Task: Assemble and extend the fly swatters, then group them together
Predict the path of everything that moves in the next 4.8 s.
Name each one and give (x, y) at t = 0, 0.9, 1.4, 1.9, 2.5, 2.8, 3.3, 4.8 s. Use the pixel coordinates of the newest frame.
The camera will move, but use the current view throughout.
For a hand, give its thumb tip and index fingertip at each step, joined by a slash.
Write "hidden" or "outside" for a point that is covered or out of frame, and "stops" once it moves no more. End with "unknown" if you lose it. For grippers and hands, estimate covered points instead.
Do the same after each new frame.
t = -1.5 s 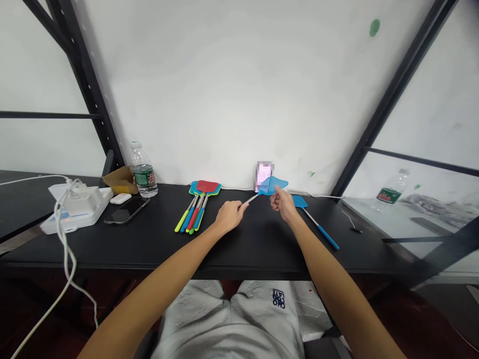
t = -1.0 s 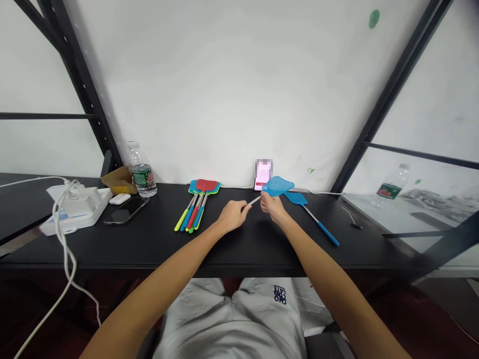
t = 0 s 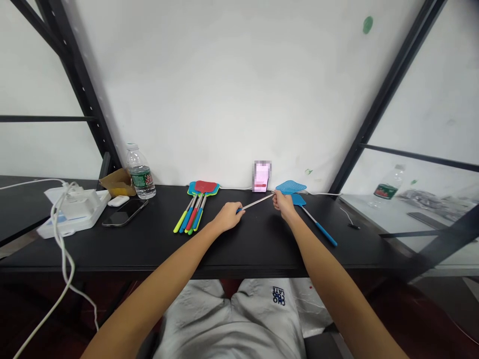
blue telescopic fly swatter: (269, 195) (269, 195) (269, 195) (267, 195) (266, 201) (266, 201) (259, 203) (203, 195)
blue mesh swatter head: (297, 199) (297, 199) (297, 199) (297, 199) (297, 199) (297, 199) (297, 199) (269, 200)
left hand: (245, 210)/(242, 213) (245, 210)/(242, 214) (245, 209)/(242, 214) (242, 208)/(240, 212) (238, 210)/(236, 214) (237, 209)/(236, 213) (242, 211)/(240, 215) (205, 202)/(200, 199)
right hand: (274, 190)/(279, 197) (273, 190)/(277, 197) (275, 188)/(277, 196) (296, 188)/(296, 190) (291, 191)/(289, 195) (291, 190)/(289, 193) (279, 189)/(277, 193) (279, 209)/(282, 209)

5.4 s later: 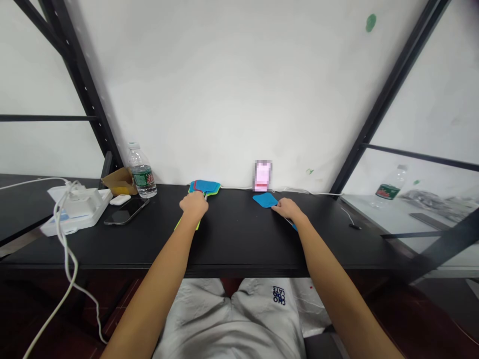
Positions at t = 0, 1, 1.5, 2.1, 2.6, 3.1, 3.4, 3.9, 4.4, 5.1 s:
blue mesh swatter head: (265, 200) (241, 188) (265, 205) (304, 196) (289, 191) (298, 189) (310, 185) (292, 186) (262, 194) (257, 202)
silver telescopic swatter rod: (288, 219) hidden hidden (267, 200) (258, 207) (262, 205) (273, 207) (268, 214) (239, 230) (227, 232)
blue swatter handle grip: (296, 228) (272, 205) (255, 188) (250, 202) (243, 215) (245, 213) (235, 207) (228, 210) (218, 213) (218, 213)
left hand: (205, 203)/(199, 199) (243, 216)/(239, 218) (246, 217)/(243, 213) (245, 214)/(244, 205) (250, 217)/(247, 217) (250, 216)/(245, 218) (239, 209)/(234, 211) (228, 206)/(225, 202) (252, 213)/(247, 217) (246, 216)/(242, 222)
right hand: (273, 208)/(280, 213) (257, 202)/(261, 207) (260, 194)/(261, 203) (276, 188)/(270, 193) (262, 199)/(261, 200) (268, 195)/(271, 195) (282, 194)/(282, 194) (281, 189)/(278, 194) (255, 197)/(251, 206) (266, 198)/(265, 198)

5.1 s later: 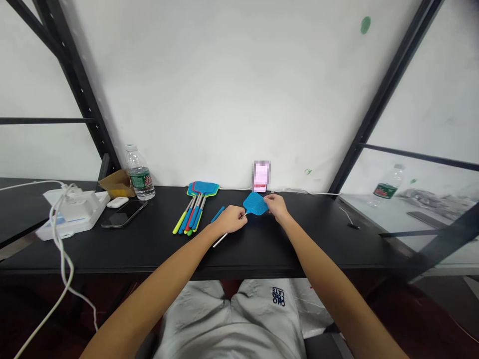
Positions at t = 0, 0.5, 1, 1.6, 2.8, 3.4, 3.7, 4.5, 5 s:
blue mesh swatter head: (255, 203) (258, 209) (258, 209) (260, 206) (270, 206) (268, 209) stops
silver telescopic swatter rod: (226, 233) (245, 219) (244, 219) (246, 216) (231, 229) (229, 223) (228, 224) (250, 211) (241, 217)
left hand: (245, 218)/(241, 223) (249, 220)/(243, 226) (250, 219)/(242, 225) (252, 217)/(243, 223) (251, 212)/(247, 220) (247, 207)/(243, 213) (245, 205)/(241, 213) (250, 218)/(247, 222) (245, 218)/(240, 224)
right hand: (265, 199)/(264, 199) (264, 197)/(264, 205) (264, 196)/(265, 206) (267, 190)/(266, 200) (278, 193)/(277, 201) (277, 192)/(276, 198) (248, 200)/(251, 214) unknown

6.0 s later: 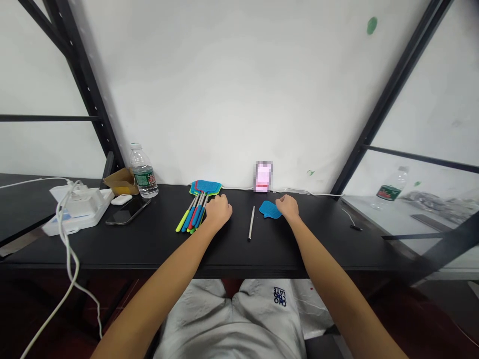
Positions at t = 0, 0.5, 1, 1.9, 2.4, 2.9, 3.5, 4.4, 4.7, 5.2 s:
blue mesh swatter head: (270, 209) (269, 210) (260, 216) stops
silver telescopic swatter rod: (251, 223) (251, 223) (251, 223) hidden hidden (247, 207) (249, 207) (263, 197) stops
blue swatter handle grip: (227, 217) (233, 220) (238, 223) (239, 213) (240, 212) (243, 205) stops
left hand: (228, 204)/(224, 202) (231, 209)/(224, 207) (239, 209)/(234, 209) (241, 214)/(235, 214) (241, 210)/(237, 213) (248, 205)/(245, 211) stops
right hand: (279, 201)/(280, 202) (275, 205)/(277, 204) (265, 206)/(267, 208) (260, 205)/(262, 211) (259, 205)/(262, 211) (249, 205)/(251, 214) (252, 200)/(257, 209) (284, 186)/(288, 194) stops

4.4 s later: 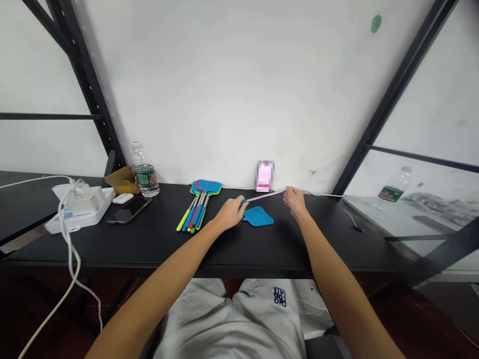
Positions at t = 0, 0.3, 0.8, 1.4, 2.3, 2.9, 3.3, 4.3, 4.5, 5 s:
silver telescopic swatter rod: (264, 195) (265, 195) (264, 197) (264, 195) (262, 201) (259, 202) (255, 200) (254, 207) (254, 206) (251, 204)
left hand: (248, 203)/(245, 207) (248, 205)/(245, 209) (247, 202)/(245, 207) (248, 204)/(245, 209) (251, 210)/(247, 215) (250, 210)/(245, 215) (246, 209)/(243, 211) (248, 218)/(242, 216) stops

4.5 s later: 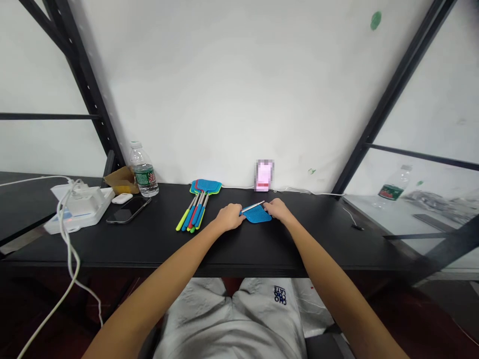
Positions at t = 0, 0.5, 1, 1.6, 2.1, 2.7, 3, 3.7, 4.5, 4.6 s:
blue mesh swatter head: (258, 213) (257, 213) (261, 204) (271, 199) (272, 198) (274, 197) (274, 198) (273, 200) stops
blue swatter handle grip: (240, 212) (239, 212) (238, 209) (211, 217) (211, 216) stops
left hand: (245, 217)/(241, 215) (244, 218)/(239, 218) (246, 206)/(242, 211) (236, 208)/(233, 211) (237, 209)/(234, 213) stops
right hand: (264, 205)/(266, 212) (261, 204)/(268, 209) (265, 199)/(271, 207) (276, 194)/(281, 201) (276, 194)/(281, 201) (276, 193)/(277, 197) (275, 193)/(276, 196) (272, 196)/(276, 199) (271, 198)/(276, 205) (271, 197)/(276, 203)

